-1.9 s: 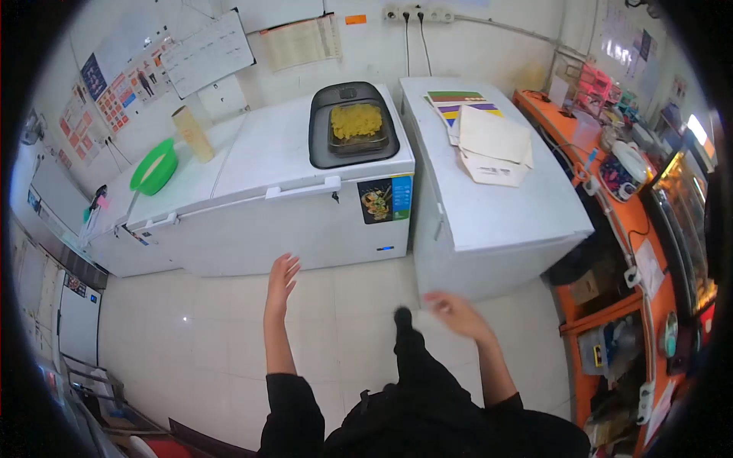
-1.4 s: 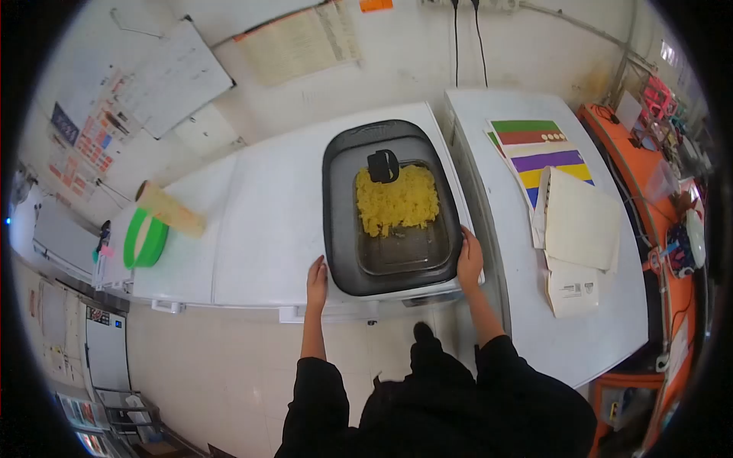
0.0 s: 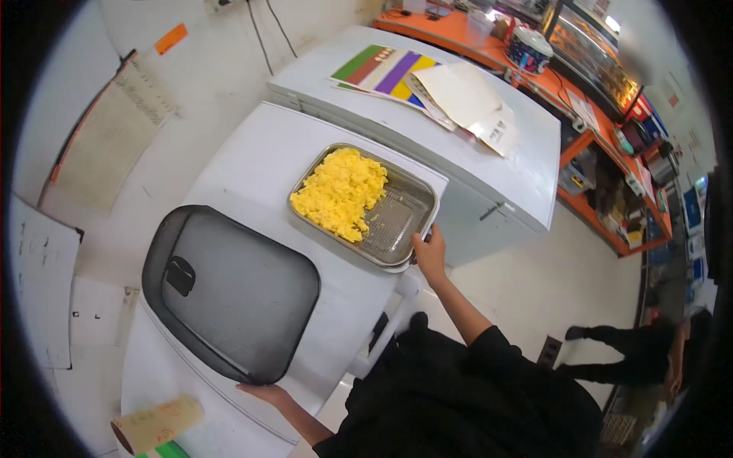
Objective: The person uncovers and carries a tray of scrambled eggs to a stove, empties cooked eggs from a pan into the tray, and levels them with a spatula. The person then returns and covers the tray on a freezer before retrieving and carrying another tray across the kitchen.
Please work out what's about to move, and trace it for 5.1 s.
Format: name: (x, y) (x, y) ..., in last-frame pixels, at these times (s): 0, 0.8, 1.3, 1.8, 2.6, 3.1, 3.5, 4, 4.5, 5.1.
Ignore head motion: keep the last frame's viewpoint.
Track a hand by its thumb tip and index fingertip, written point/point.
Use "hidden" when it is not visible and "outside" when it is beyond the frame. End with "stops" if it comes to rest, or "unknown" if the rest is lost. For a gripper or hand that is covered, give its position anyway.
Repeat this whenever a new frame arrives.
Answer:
metal tray of scrambled eggs: (364, 206) (426, 243) (601, 252) (656, 296) (674, 344) (679, 361) stops
left hand: (239, 387)/(237, 373) (413, 205)/(394, 198) (621, 218)/(602, 221) (668, 257)/(661, 266) (684, 322)/(679, 327) (686, 343)/(682, 346) (691, 340)/(687, 344) (688, 349)/(684, 351) stops
right hand: (421, 234)/(427, 226) (497, 267)/(502, 258) (627, 277)/(628, 272) (654, 323)/(654, 326) (669, 363)/(669, 364) (675, 376)/(675, 377) unknown

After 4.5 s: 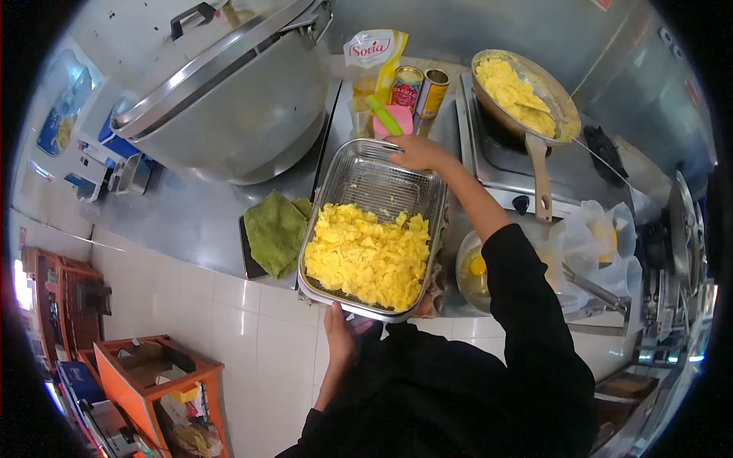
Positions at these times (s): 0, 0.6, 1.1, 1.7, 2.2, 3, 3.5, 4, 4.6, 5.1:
frying pan with beige handle: (525, 96) (525, 96) (525, 96) (525, 96) (524, 96) (522, 97) (522, 97) (521, 96) (522, 97) (528, 124)
metal slotted spatula: (575, 140) (575, 140) (575, 140) (576, 137) (599, 152) (609, 142) (592, 152) (583, 162) (583, 162) hidden
fresh batch of scrambled eggs: (512, 94) (512, 94) (512, 94) (512, 94) (515, 96) (519, 99) (520, 99) (518, 98) (517, 98) (519, 126)
left hand: (333, 301)/(344, 295) (337, 300)/(350, 295) (350, 334)/(366, 342) (543, 228)/(537, 216) (547, 171)/(556, 177) (544, 171)/(553, 177) (545, 170)/(553, 176) (544, 171)/(551, 177) (527, 165)/(528, 171) (566, 193)/(572, 206)
right hand: (393, 158)/(386, 143) (388, 156)/(380, 141) (538, 216)/(540, 189) (613, 170)/(606, 153) (621, 185)/(619, 189) (621, 176)/(615, 193) (592, 166)/(593, 181) (607, 181)/(613, 175) (549, 178)/(535, 177) (570, 217)/(563, 207)

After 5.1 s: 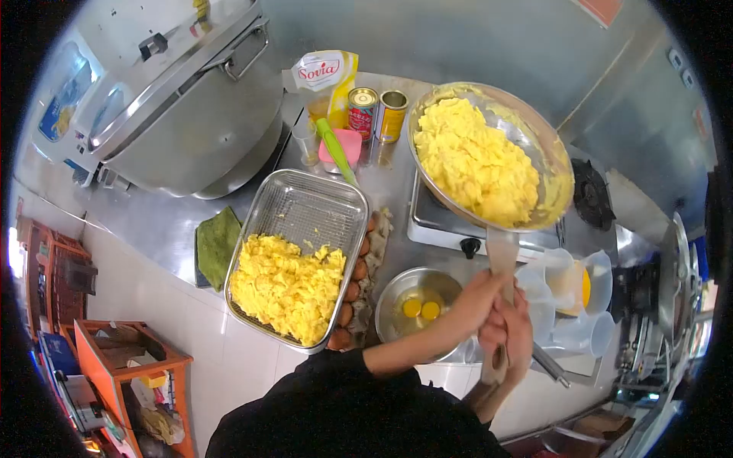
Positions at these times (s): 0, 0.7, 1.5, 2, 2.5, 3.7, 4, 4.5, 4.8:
frying pan with beige handle: (491, 157) (446, 206) (475, 217) (443, 222) (343, 259) (362, 265) (354, 264) (351, 272) (351, 274)
fresh batch of scrambled eggs: (475, 160) (430, 203) (459, 204) (433, 218) (331, 264) (349, 269) (345, 271) (343, 273) (337, 268)
left hand: (502, 255)/(511, 269) (353, 382)/(386, 399) (396, 376)/(410, 387) (352, 399)/(377, 406) (250, 416)/(285, 442) (260, 419)/(299, 451) (252, 420)/(294, 454) (247, 426)/outside (247, 426)/outside
right hand: (503, 284)/(499, 269) (366, 417)/(366, 408) (316, 443)/(357, 415) (326, 422)/(326, 435) (212, 432)/(255, 420) (233, 437)/(271, 427) (231, 437)/(275, 428) (228, 442)/(272, 436) (228, 441)/(268, 436)

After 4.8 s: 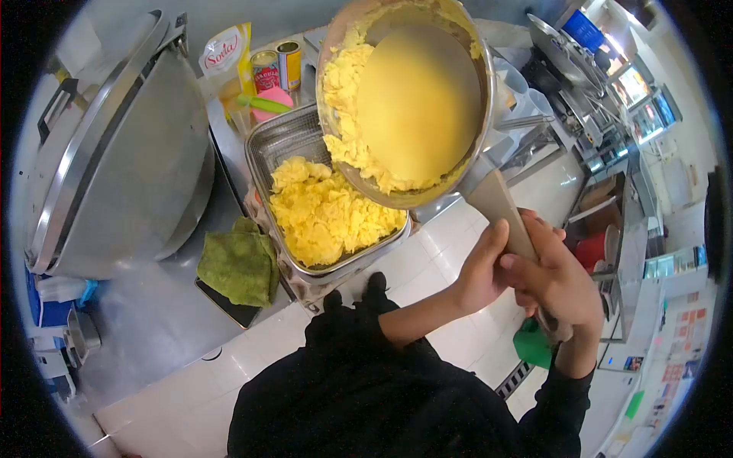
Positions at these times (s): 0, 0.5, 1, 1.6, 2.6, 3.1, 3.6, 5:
frying pan with beige handle: (405, 101) (404, 99) (371, 95) (308, 91) (289, 89) (273, 140) (329, 102) (417, 8)
fresh batch of scrambled eggs: (384, 120) (367, 130) (322, 158) (316, 165) stops
left hand: (494, 220)/(533, 213) (495, 212)/(536, 209) (477, 203)/(523, 191) (456, 198)/(527, 169) (489, 224)/(563, 185) (535, 286)/(599, 232) (563, 295)/(611, 252) (480, 122)/(469, 117)
right hand: (505, 265)/(504, 225) (507, 257)/(504, 222) (497, 251)/(499, 206) (509, 245)/(500, 194) (539, 264)/(532, 200) (576, 325)/(582, 267) (585, 335)/(597, 284) (443, 60)/(446, 63)

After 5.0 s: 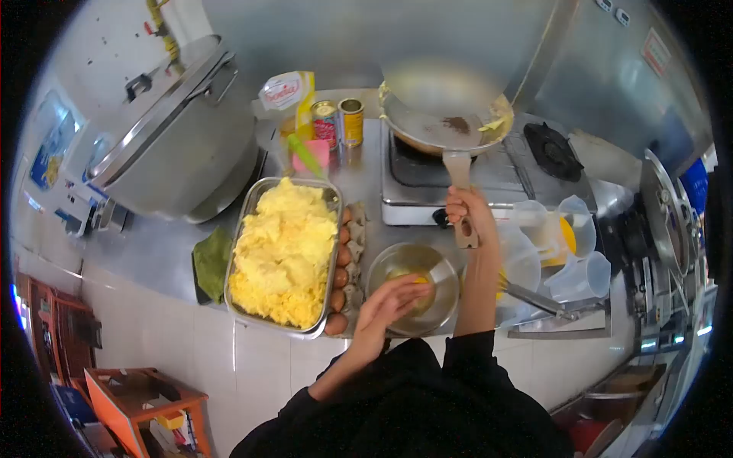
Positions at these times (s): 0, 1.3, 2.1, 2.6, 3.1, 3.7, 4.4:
frying pan with beige handle: (446, 108) (462, 106) (442, 106) stops
metal slotted spatula: (515, 166) (515, 165) (508, 107) (496, 93) (493, 98) (495, 94) (480, 80)
left hand: (395, 295)/(414, 277) (469, 197)/(478, 197) (468, 195)/(474, 195) stops
right hand: (452, 187)/(458, 193) (518, 179)/(526, 173) (544, 73)/(536, 74) (515, 57)/(518, 64) (517, 56)/(520, 63) (511, 55)/(516, 59) (489, 50)/(491, 47)

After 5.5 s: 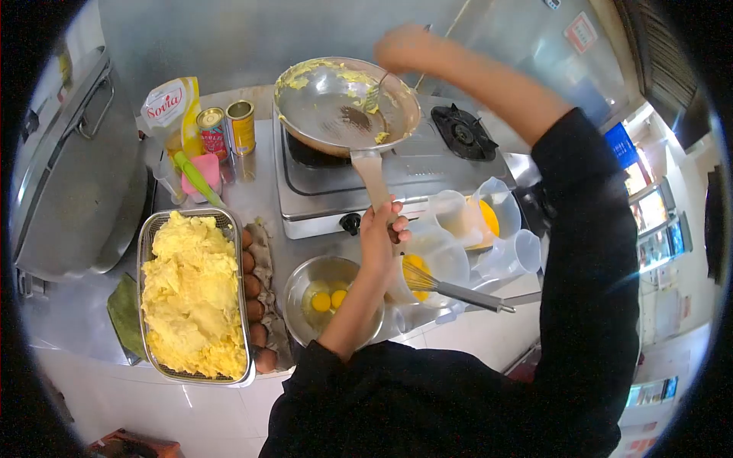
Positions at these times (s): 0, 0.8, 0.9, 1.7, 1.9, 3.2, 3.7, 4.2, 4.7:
frying pan with beige handle: (347, 105) (334, 103) (333, 105) (348, 110) (351, 107) (362, 107) (363, 108) (373, 105) (368, 104)
metal slotted spatula: (380, 85) hidden hidden hidden (398, 100) (411, 108) (416, 105) (419, 109) (422, 76)
left hand: (389, 204)/(394, 199) (393, 202)/(396, 200) (394, 203)/(397, 200) (399, 206)/(402, 207) (399, 204)/(402, 208) (410, 209)/(410, 207) (408, 210)/(411, 208) (409, 208)/(414, 207) (403, 209)/(407, 204)
right hand: (395, 73)/(392, 64) (383, 110)/(376, 102) (387, 111)/(380, 105) (397, 131)/(390, 121) (390, 120)/(385, 116) (407, 123)/(406, 124) (415, 120)/(414, 117) (420, 133)/(419, 125) (446, 54)/(434, 51)

